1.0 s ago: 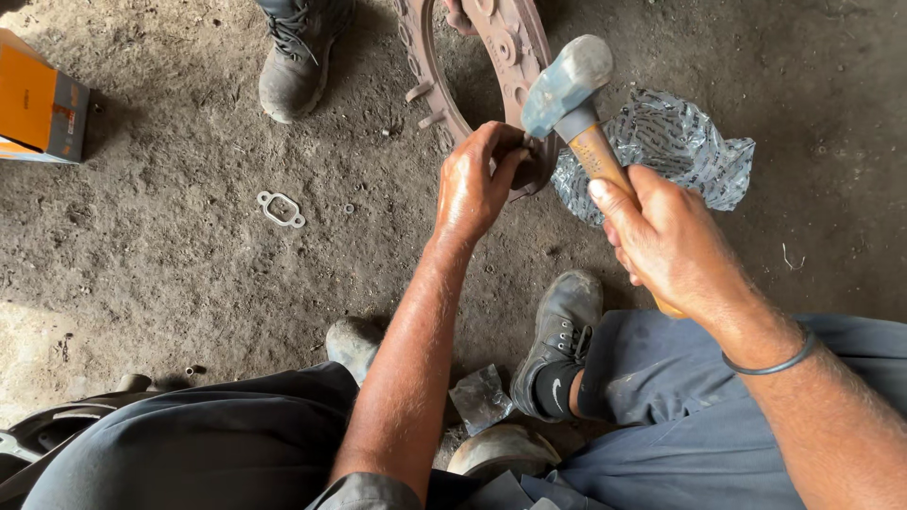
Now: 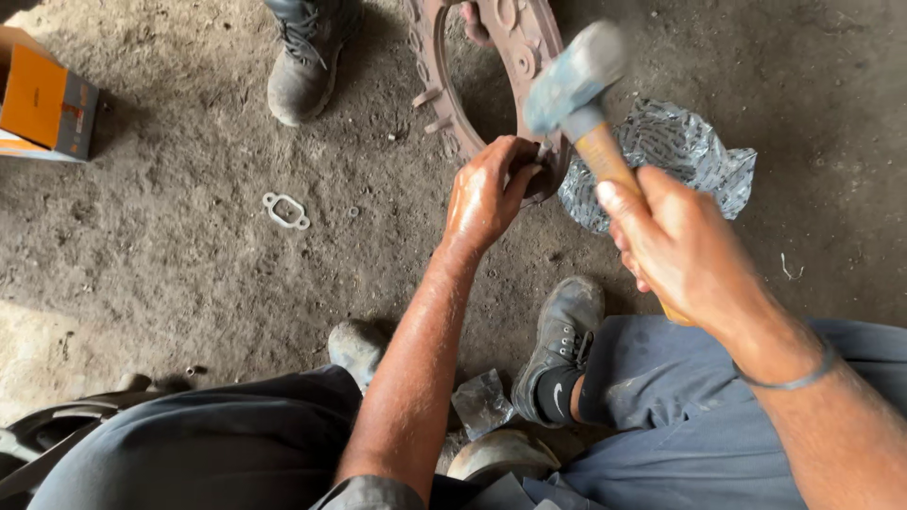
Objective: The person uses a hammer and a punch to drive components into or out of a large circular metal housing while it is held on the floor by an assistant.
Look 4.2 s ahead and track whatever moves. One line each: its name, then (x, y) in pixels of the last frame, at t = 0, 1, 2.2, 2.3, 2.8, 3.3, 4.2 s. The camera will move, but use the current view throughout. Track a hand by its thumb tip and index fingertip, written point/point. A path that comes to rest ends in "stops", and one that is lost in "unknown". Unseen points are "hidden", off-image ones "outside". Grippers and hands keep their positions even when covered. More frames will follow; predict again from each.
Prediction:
hammer with wooden handle: (594, 139) (633, 124) (596, 173) (601, 166) (617, 131) (591, 150) (540, 260)
left hand: (534, 165)/(528, 146) (531, 163)/(524, 147) (530, 162)/(526, 147) (529, 161)/(524, 145) (533, 162)/(529, 148) (526, 164)/(520, 149) (456, 159)/(428, 148)
right hand: (608, 189)/(621, 223) (628, 180)/(643, 214) (602, 204)/(622, 236) (611, 204)/(627, 237) (623, 181)/(630, 214) (610, 202)/(624, 230) (570, 267)/(572, 259)

